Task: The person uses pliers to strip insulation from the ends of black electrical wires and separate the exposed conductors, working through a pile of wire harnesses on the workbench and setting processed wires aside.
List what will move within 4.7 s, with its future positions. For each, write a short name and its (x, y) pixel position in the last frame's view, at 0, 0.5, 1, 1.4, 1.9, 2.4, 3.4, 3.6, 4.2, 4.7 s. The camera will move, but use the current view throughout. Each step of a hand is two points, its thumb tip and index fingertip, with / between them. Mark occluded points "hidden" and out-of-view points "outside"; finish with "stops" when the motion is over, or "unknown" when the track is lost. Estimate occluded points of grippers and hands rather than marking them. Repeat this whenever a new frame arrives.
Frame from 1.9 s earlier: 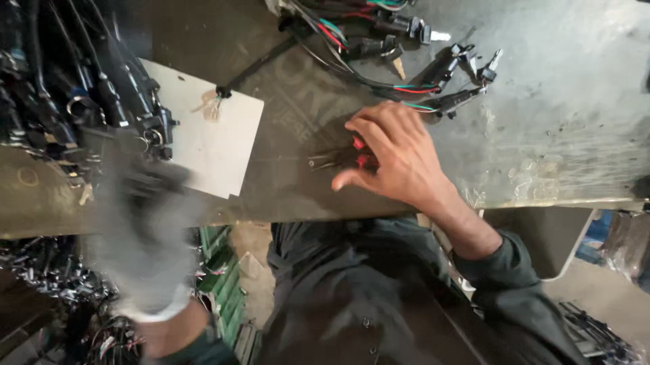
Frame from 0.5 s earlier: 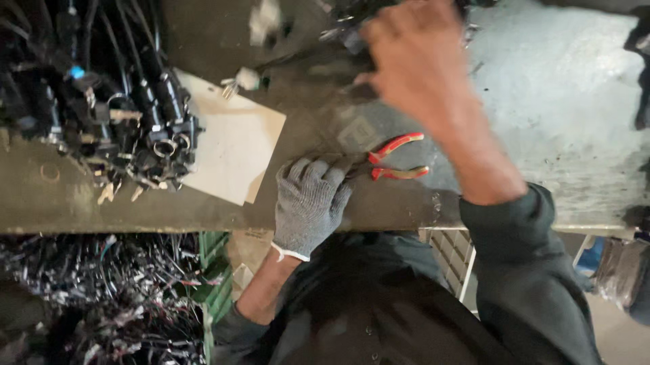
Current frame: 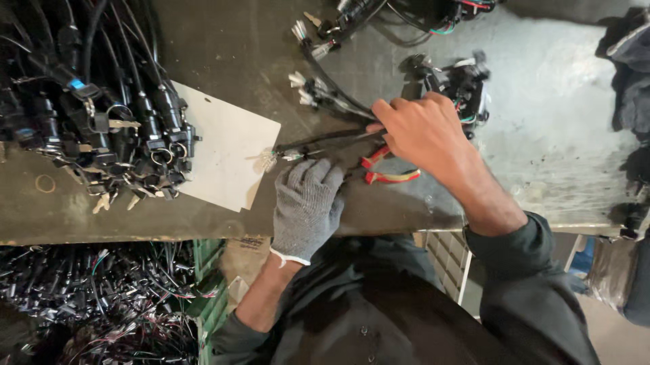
black ignition switch with sleeved cable: hidden (393, 108) (510, 120) (530, 167) (464, 213) (345, 223) (346, 192) (306, 192) (307, 215) (315, 176)
left hand: (339, 196)/(339, 169) (323, 257)/(319, 217) (347, 287)/(344, 247) (350, 284)/(348, 248) (368, 217)/(378, 210) (274, 222)/(298, 197) (319, 211)/(341, 228) (326, 198)/(324, 187) (354, 216)/(335, 188) (353, 210)/(332, 181)
right hand: (385, 128)/(391, 115) (388, 110)/(393, 96) (609, 89)/(577, 88) (575, 159)/(534, 164) (469, 228)/(436, 225) (321, 249)/(321, 235) (426, 126)/(399, 103) (344, 211)/(334, 189) (355, 213)/(350, 185) (352, 200)/(345, 199)

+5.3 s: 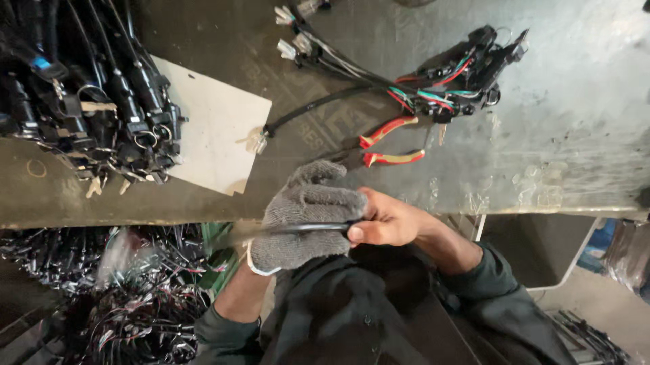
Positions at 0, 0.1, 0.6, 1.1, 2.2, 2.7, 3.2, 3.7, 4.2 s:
red and yellow needle-nose pliers: (375, 149) (375, 149) (375, 149) (379, 189) (366, 195) (353, 196) (353, 192) (370, 198) (358, 153)
black ignition switch with sleeved cable: (310, 227) (312, 203) (277, 142) (349, 176) (347, 173) (349, 170) (359, 184) (372, 190) (96, 115)
left hand: (344, 234)/(349, 207) (344, 221)/(345, 209) (294, 176)/(302, 154) (326, 217)/(338, 177) (337, 207)/(316, 176) (335, 201)/(309, 163) (346, 222)/(331, 169) (354, 240)/(350, 185) (190, 157)/(113, 116)
right hand: (350, 224)/(326, 205) (344, 221)/(320, 207) (341, 207)/(359, 146) (369, 195)/(360, 171) (361, 204)/(375, 183) (333, 199)/(355, 183) (337, 193)/(349, 178) (335, 177)/(350, 174) (417, 94)/(421, 85)

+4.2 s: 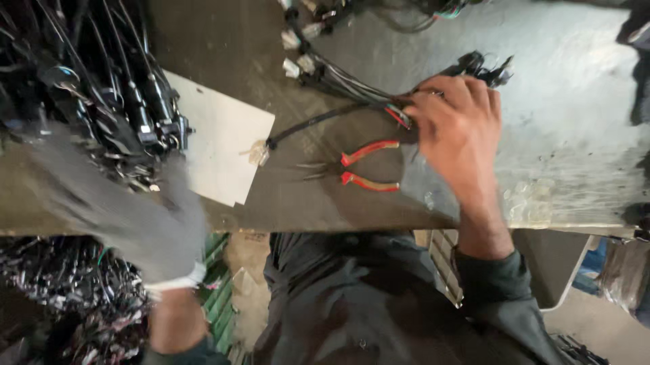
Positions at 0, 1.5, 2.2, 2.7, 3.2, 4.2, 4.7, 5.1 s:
black ignition switch with sleeved cable: (408, 104) (418, 262) (323, 164) (313, 210) (310, 209) (316, 212) (338, 164) (314, 157)
left hand: (200, 164)/(132, 123) (400, 263)/(410, 251) (319, 185)/(335, 170) (336, 218)/(312, 191) (353, 223)/(341, 195) (347, 239)/(358, 205) (344, 199)/(351, 173) (312, 194)/(321, 179)
right hand: (414, 113)/(417, 104) (446, 282)/(402, 271) (348, 187)/(328, 164) (356, 205)/(350, 180) (354, 219)/(351, 188) (350, 231)/(328, 221) (363, 188)/(363, 175) (348, 196)/(356, 157)

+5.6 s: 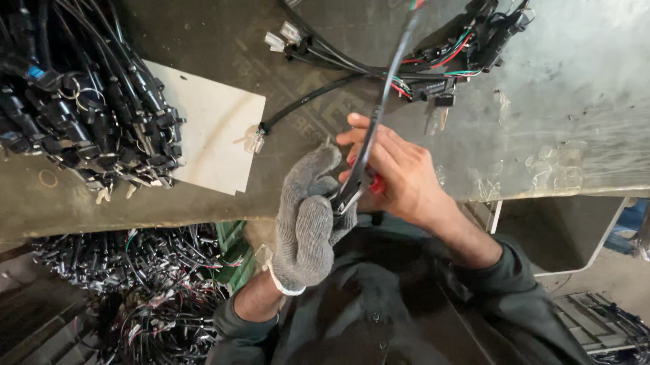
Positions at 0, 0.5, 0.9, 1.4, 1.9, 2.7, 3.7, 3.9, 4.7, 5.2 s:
red and yellow needle-nose pliers: (366, 178) (364, 177) (375, 186) (375, 185) (380, 190) (365, 141) stops
black ignition switch with sleeved cable: (359, 167) (350, 166) (366, 176) (369, 160) (376, 186) (96, 96) hidden hidden hidden hidden
black ignition switch with sleeved cable: hidden hidden hidden hidden hidden (405, 72) (342, 251) (334, 205) (443, 234) (307, 172)
left hand: (325, 205)/(323, 163) (353, 216)/(325, 163) (361, 209)/(326, 167) (343, 189)/(330, 159) (359, 231)/(357, 174) (164, 115)/(66, 68) (343, 202)/(348, 180) (244, 210)/(285, 184) (404, 253)/(411, 239) (335, 176)/(331, 160)
right hand: (353, 182)/(367, 164) (349, 178)/(362, 161) (349, 174)/(374, 166) (376, 195)/(377, 175) (332, 180)/(361, 169) (375, 97)/(398, 67) (348, 261)/(342, 246) (319, 217)/(321, 198) outside/(564, 223) (357, 185)/(349, 175)

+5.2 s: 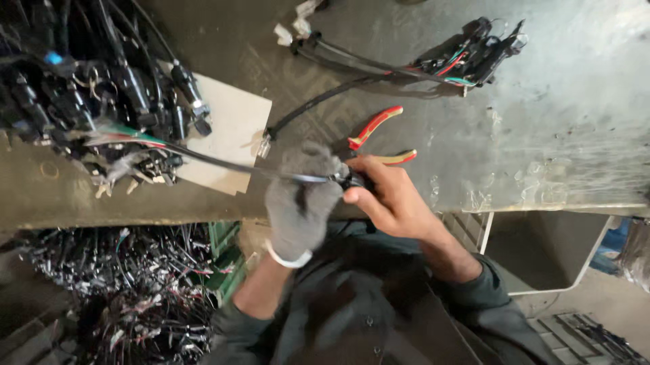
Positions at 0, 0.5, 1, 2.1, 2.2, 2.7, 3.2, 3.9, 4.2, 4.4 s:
red and yellow needle-nose pliers: (366, 149) (366, 149) (366, 149) (366, 149) (366, 149) (361, 161) (369, 184) (363, 191) (371, 196) (372, 195)
black ignition switch with sleeved cable: (310, 178) (318, 192) (320, 177) (326, 190) (333, 175) (319, 148) (370, 190) (350, 178) (360, 180) (360, 170)
left hand: (338, 182)/(334, 167) (357, 200)/(337, 162) (351, 195)/(337, 165) (353, 219)/(355, 205) (349, 203)/(357, 191) (318, 188)/(328, 169) (329, 217)/(331, 174) (354, 221)/(322, 171) (355, 214)/(326, 173) (341, 204)/(328, 174)
right hand: (357, 194)/(349, 183) (364, 189)/(357, 167) (358, 196)/(359, 169) (356, 222)/(343, 220) (355, 208)/(344, 194) (362, 178)/(373, 132) (362, 188)/(367, 171) (357, 198)/(361, 178) (360, 198)/(377, 183) (370, 200)/(379, 187)

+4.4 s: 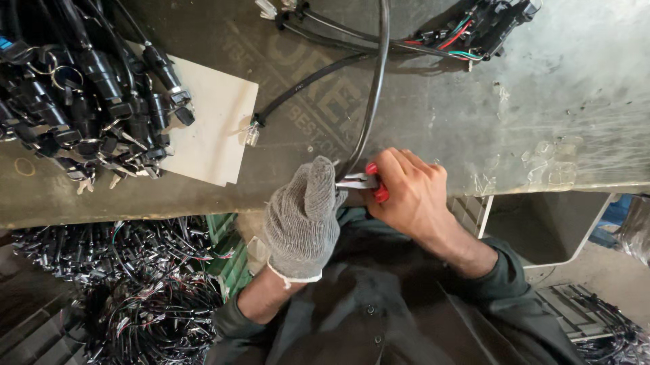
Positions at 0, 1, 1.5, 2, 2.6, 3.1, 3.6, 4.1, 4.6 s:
red and yellow needle-nose pliers: (370, 181) (375, 192) (373, 134) stops
black ignition switch with sleeved cable: (355, 155) (381, 199) (103, 78) (94, 79) hidden hidden hidden hidden hidden
black ignition switch with sleeved cable: hidden hidden hidden (492, 82) (324, 223) (393, 234) (440, 191) (304, 166) (301, 188)
left hand: (337, 190)/(321, 160) (354, 231)/(355, 172) (148, 132)/(87, 88) (404, 184)/(378, 114) (295, 173)/(314, 143) (378, 233)/(382, 210) (382, 214)/(375, 202) (323, 169)/(304, 145) (337, 191)/(321, 179)
right hand: (368, 185)/(377, 171) (338, 192)/(357, 176) (351, 143)/(377, 92) (490, 110)/(468, 90) (336, 231)/(334, 213) (467, 262)/(387, 231) (600, 151)/(527, 162) (344, 175)/(346, 145) (344, 190)/(337, 157)

